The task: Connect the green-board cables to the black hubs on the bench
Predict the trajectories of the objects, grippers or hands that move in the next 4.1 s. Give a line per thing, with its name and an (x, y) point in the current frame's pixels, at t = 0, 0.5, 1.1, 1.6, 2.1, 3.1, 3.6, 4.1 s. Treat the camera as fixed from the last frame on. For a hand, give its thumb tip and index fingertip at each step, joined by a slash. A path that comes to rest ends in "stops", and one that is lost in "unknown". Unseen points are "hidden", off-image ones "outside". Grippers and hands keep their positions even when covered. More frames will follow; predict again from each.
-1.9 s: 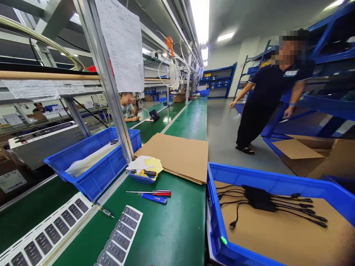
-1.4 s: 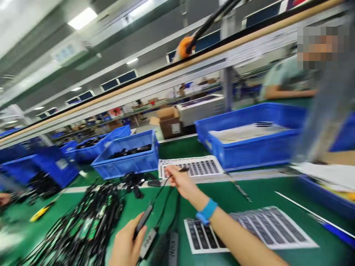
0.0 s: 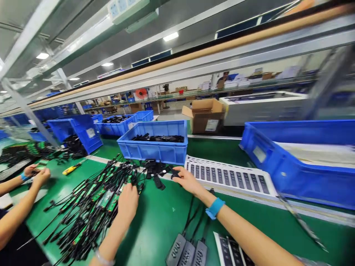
green-board cable: (132, 180) (134, 186) (157, 221) (154, 221) (150, 223) (160, 248) stops
black plastic cover: (175, 174) (174, 192) (158, 217) (155, 217) (151, 221) (160, 248) stops
green-board cable: hidden hidden hidden hidden hidden (134, 198) (150, 220) (152, 221)
black plastic cover: hidden hidden hidden hidden hidden (170, 181) (151, 217) (153, 220)
left hand: (134, 196)/(134, 194) (138, 195)/(136, 188) (170, 247)/(167, 217) (160, 233)/(163, 215) (152, 234)/(155, 222) (133, 202)/(133, 201) (159, 237)/(160, 221) (154, 233)/(156, 237)
right hand: (174, 180)/(172, 172) (176, 185)/(173, 182) (159, 209)/(161, 204) (156, 208)/(159, 202) (168, 185)/(167, 187) (171, 181)/(167, 173) (150, 210)/(153, 203) (155, 201)/(155, 203)

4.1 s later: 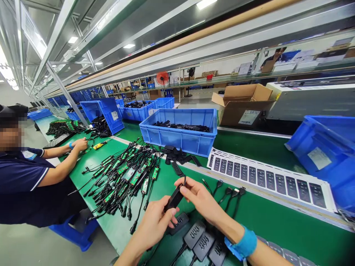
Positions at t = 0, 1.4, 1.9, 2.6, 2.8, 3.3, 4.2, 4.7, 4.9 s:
green-board cable: (174, 199) (175, 211) hidden hidden hidden hidden hidden hidden hidden
black plastic cover: (175, 198) (175, 211) hidden hidden hidden hidden hidden hidden hidden
green-board cable: hidden (160, 185) (170, 197) (172, 200) (180, 216) (176, 221) (176, 221) (176, 221) hidden
black plastic cover: hidden (176, 183) (172, 196) (172, 200) (180, 215) (176, 221) (176, 221) (176, 221) hidden
green-board cable: hidden hidden hidden (145, 185) (145, 185) (147, 185) (165, 197) (170, 199) (174, 207)
black plastic cover: hidden hidden hidden (181, 172) (181, 172) (177, 171) (166, 195) (171, 198) (174, 205)
left hand: (176, 209)/(176, 213) (167, 194)/(164, 185) (182, 215)/(179, 200) (172, 212)/(173, 198) (176, 225)/(176, 212) (146, 193)/(144, 188) (173, 208)/(173, 198) (169, 211)/(172, 202) (172, 214)/(171, 195)
right hand: (181, 182)/(178, 184) (176, 172)/(174, 174) (174, 184)/(173, 184) (195, 165)/(193, 163) (201, 166)/(204, 159) (180, 174)/(176, 171) (168, 189)/(170, 181) (174, 185)/(177, 194) (193, 169)/(195, 173)

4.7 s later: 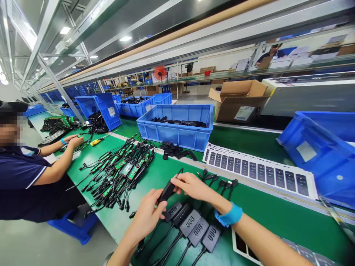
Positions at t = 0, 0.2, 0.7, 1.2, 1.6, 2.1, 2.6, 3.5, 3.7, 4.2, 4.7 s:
green-board cable: (167, 191) (170, 199) (169, 198) (169, 198) (169, 198) hidden hidden hidden hidden hidden hidden
black plastic cover: (168, 190) (171, 197) (169, 198) (169, 198) (169, 198) hidden hidden hidden hidden hidden hidden
green-board cable: hidden hidden (133, 172) (126, 173) (153, 179) (160, 186) (160, 187) (168, 196) (168, 196) hidden hidden
black plastic cover: hidden hidden hidden (174, 173) (162, 181) (161, 185) (161, 186) (168, 196) (168, 196) hidden hidden
green-board cable: hidden hidden hidden hidden hidden hidden hidden (140, 166) (144, 169) (164, 184) (165, 188)
black plastic cover: hidden hidden hidden hidden hidden hidden hidden hidden (184, 151) (165, 182) (166, 187)
left hand: (166, 202)/(169, 194) (169, 206)/(168, 188) (149, 187)/(149, 178) (135, 180)/(132, 177) (160, 191)/(156, 178) (165, 193)/(165, 183) (158, 194)/(160, 186) (139, 175)/(139, 172) (144, 172)/(145, 172) (175, 200)/(172, 184) (177, 206)/(173, 189)
right hand: (171, 178)/(174, 187) (189, 163)/(191, 167) (194, 151)/(193, 153) (176, 168)/(176, 165) (164, 173)/(166, 171) (163, 175)/(162, 172) (175, 164)/(173, 167) (185, 156)/(182, 156) (186, 150)/(181, 147) (168, 170)/(166, 164) (169, 173)/(169, 169)

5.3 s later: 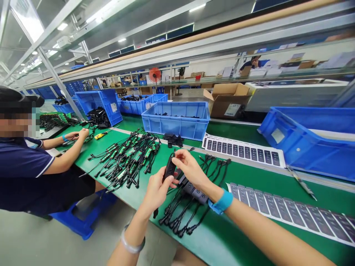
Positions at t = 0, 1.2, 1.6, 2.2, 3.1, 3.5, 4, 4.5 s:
green-board cable: (170, 168) hidden hidden (180, 176) stops
black plastic cover: (171, 166) hidden hidden (180, 176) stops
green-board cable: hidden hidden hidden (149, 154) (170, 142) (165, 143) (167, 142) (175, 147)
black plastic cover: hidden hidden hidden (171, 144) (182, 135) (238, 151) (208, 147) (184, 144)
sheet of black labels: (288, 211) (288, 211) (288, 211) (288, 211) (288, 211) (288, 211) (311, 189) (255, 153)
left hand: (174, 175)/(175, 169) (173, 179)/(176, 168) (185, 179)/(181, 170) (151, 162)/(151, 158) (178, 142)/(172, 141) (177, 144)/(169, 142) (176, 144)/(168, 141) (186, 150)/(181, 148)
right hand: (173, 158)/(174, 156) (191, 209)/(184, 182) (205, 207)/(196, 186) (171, 141)/(172, 143) (189, 134)/(188, 135) (230, 134)/(225, 138) (281, 205)/(282, 216) (187, 136)/(183, 137)

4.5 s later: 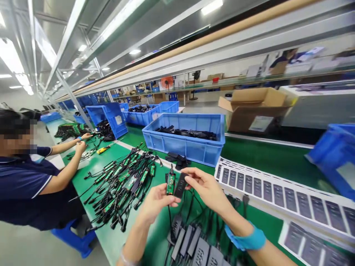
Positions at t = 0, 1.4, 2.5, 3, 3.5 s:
green-board cable: (170, 185) (172, 185) (175, 232) stops
black plastic cover: (181, 185) (173, 183) (175, 232) stops
green-board cable: hidden hidden (137, 187) (155, 173) (160, 180)
black plastic cover: (166, 179) (166, 179) (164, 180) (169, 177) (174, 173)
left hand: (180, 199)/(179, 188) (173, 192)/(177, 184) (142, 201)/(143, 196) (155, 183)/(156, 179) (166, 191)/(165, 183)
right hand: (184, 177)/(180, 173) (177, 177)/(175, 180) (164, 186)/(165, 179) unknown

